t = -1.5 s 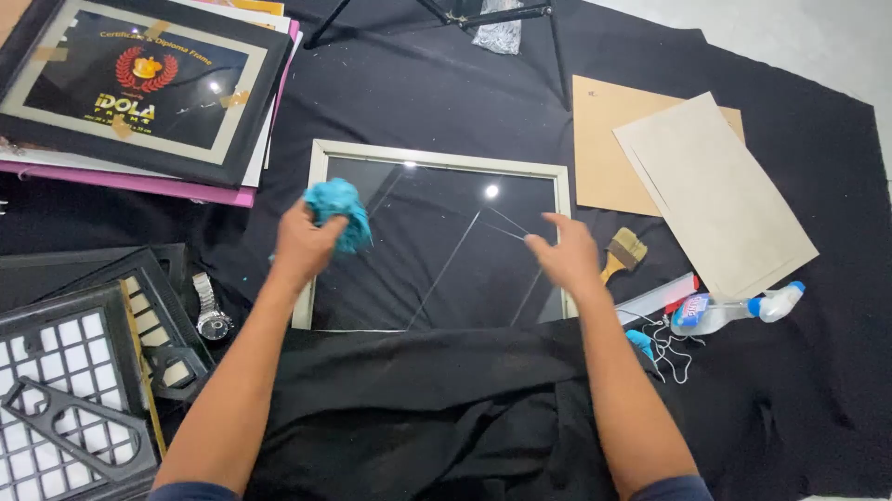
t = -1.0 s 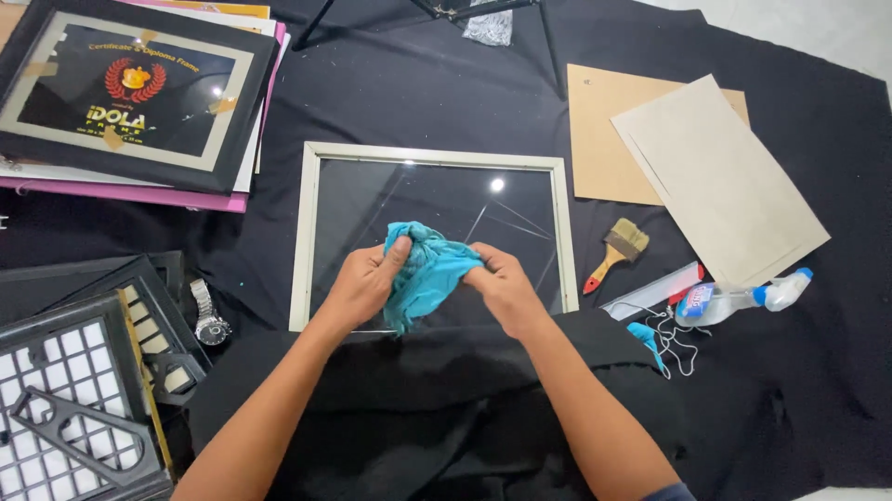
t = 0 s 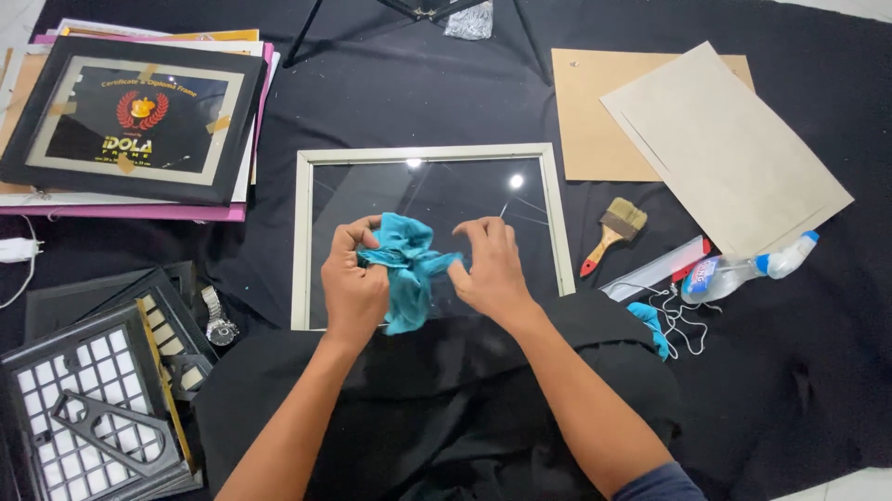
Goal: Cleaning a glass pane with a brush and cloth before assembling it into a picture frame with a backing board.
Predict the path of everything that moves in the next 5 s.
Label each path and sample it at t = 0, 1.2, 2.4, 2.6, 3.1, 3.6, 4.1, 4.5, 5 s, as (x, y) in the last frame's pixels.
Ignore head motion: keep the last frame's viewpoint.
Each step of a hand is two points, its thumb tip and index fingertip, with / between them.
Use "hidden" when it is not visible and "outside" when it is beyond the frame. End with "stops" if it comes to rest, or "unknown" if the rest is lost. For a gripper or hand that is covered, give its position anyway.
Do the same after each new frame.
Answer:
turquoise cleaning cloth: (406, 266) (476, 244) (475, 278) (471, 283) (460, 273) (456, 253) (425, 224) (434, 221) (450, 241)
left hand: (371, 257)/(376, 249) (458, 266)/(452, 284) (472, 277)/(446, 218) (441, 254)/(443, 246) (447, 246)/(434, 252) (444, 275)/(442, 263) (416, 236)/(430, 238) (431, 241)/(428, 228) (433, 239)/(430, 258)
right hand: (460, 265)/(456, 236) (498, 203)/(498, 206) (463, 242)/(462, 263) (456, 273)/(457, 264) (460, 272)/(462, 265) (468, 218)/(464, 240) (481, 210)/(449, 259) (488, 207)/(427, 264) (476, 216)/(449, 235)

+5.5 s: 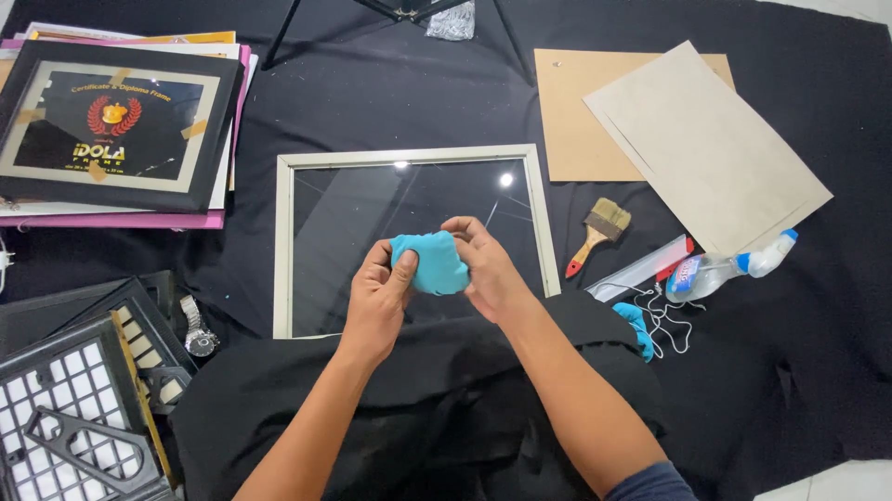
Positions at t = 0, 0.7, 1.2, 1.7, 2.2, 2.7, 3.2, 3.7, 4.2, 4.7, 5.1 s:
turquoise cleaning cloth: (431, 262) (428, 259) (450, 245) (493, 219) (388, 292) (486, 224) (439, 219) (346, 251) (319, 273) (313, 167) (315, 296)
left hand: (413, 247)/(419, 259) (397, 244)/(401, 245) (365, 268)/(334, 238) (307, 256)/(257, 241) (299, 258)/(256, 241) (301, 252)/(256, 238) (303, 252)/(258, 237) (306, 254)/(261, 236) (307, 254)/(260, 236) (304, 252)/(262, 238) (300, 249)/(260, 235)
right hand: (442, 238)/(442, 230) (417, 260)/(427, 252) (433, 236)/(451, 242) (490, 217)/(503, 213) (390, 316)/(384, 296) (483, 235)/(494, 218) (437, 234)/(436, 218) (349, 271)/(340, 251) (332, 291)/(313, 271) (322, 183)/(314, 167) (331, 322)/(312, 306)

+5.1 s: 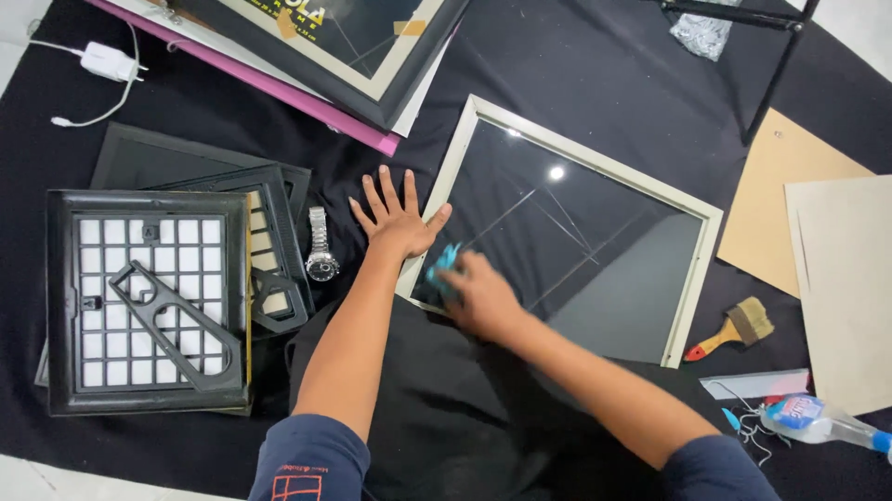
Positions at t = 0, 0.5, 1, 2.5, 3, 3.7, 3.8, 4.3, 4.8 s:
turquoise cleaning cloth: (445, 267) (495, 145) (446, 271) (484, 137) (465, 243) (493, 280) (489, 309) (542, 171) (516, 275)
right hand: (449, 300)/(439, 277) (502, 164)/(495, 147) (448, 305)/(443, 282) (479, 157)/(481, 142) (477, 264)/(474, 253) (495, 308)/(490, 289) (496, 338)/(490, 317) (549, 190)/(543, 171) (528, 303)/(520, 284)

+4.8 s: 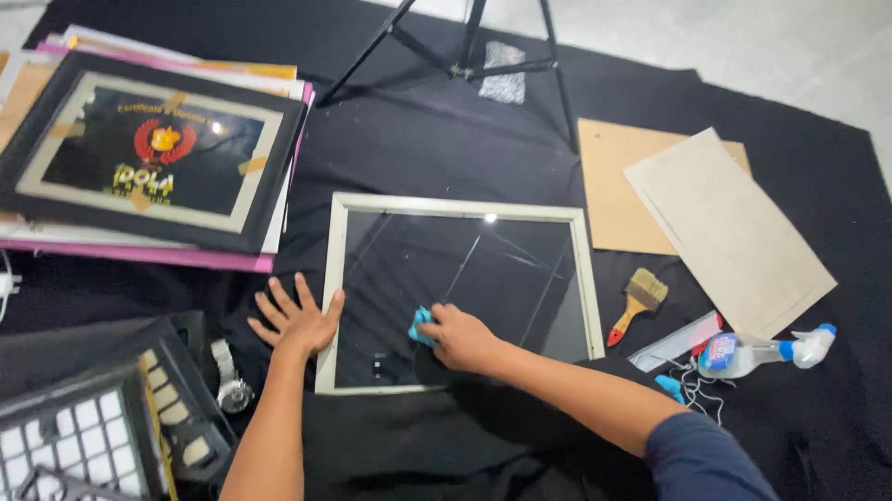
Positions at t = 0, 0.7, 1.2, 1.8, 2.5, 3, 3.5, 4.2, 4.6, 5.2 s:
turquoise cleaning cloth: (421, 326) (443, 222) (487, 352) (499, 330) (474, 367) (471, 284) (506, 327) (507, 299) (531, 331) (536, 268)
left hand: (340, 293)/(298, 279) (339, 293)/(296, 279) (344, 292)/(296, 277) (496, 337)/(485, 306) (466, 382)/(471, 358) (462, 287)/(464, 271) (493, 346)/(504, 333) (486, 306)/(494, 302) (520, 349)/(539, 333) (533, 292)/(539, 274)
right hand: (441, 347)/(428, 332) (455, 237)/(446, 228) (497, 363)/(485, 346) (505, 319)/(494, 317) (474, 473)/(477, 457) (464, 416)/(471, 409) (470, 434)/(475, 432) (483, 409)/(479, 411) (507, 388)/(530, 408) (510, 365)/(531, 381)

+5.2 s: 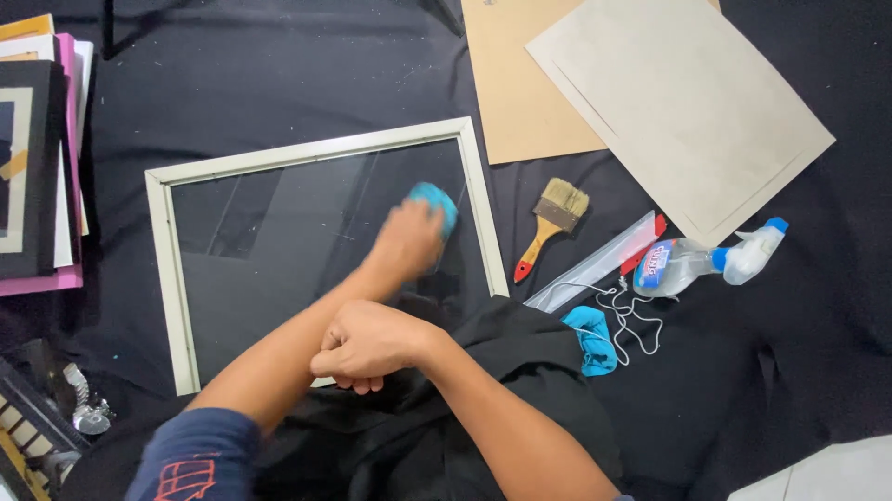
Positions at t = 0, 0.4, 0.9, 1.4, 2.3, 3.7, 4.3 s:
turquoise cleaning cloth: (435, 207) (467, 252) (449, 215) (448, 223) (441, 297) (352, 167) (385, 339)
left hand: (437, 237)/(439, 215) (457, 273)/(456, 258) (445, 245)/(456, 216) (436, 245)/(442, 229) (424, 297)/(415, 290) (336, 171)/(340, 158) (357, 365)/(373, 342)
right hand: (315, 376)/(349, 388) (309, 355)/(350, 368) (348, 260)/(360, 294) (338, 244)/(357, 282) (323, 262)/(342, 296) (361, 232)/(367, 265) (351, 242)/(362, 275)

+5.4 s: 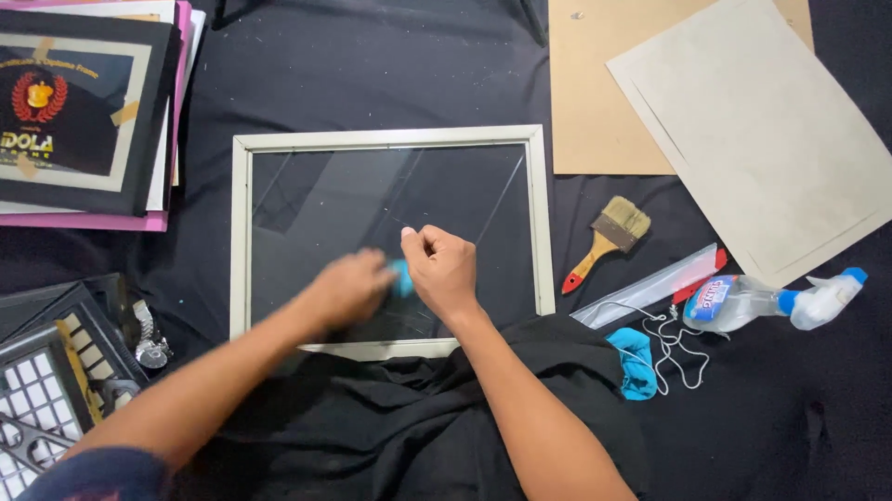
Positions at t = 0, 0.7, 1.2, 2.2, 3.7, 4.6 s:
turquoise cleaning cloth: (400, 278) (376, 286) (353, 295) (346, 261) (271, 327) (272, 333)
left hand: (378, 292)/(386, 281) (358, 304)/(374, 284) (254, 304)/(195, 252) (270, 281)/(205, 248) (259, 262)/(202, 242) (254, 257)/(211, 241)
right hand: (412, 231)/(419, 265) (384, 277)/(385, 290) (376, 327)/(384, 299) (360, 270)/(346, 265) (292, 340)/(279, 333) (292, 349)/(272, 339)

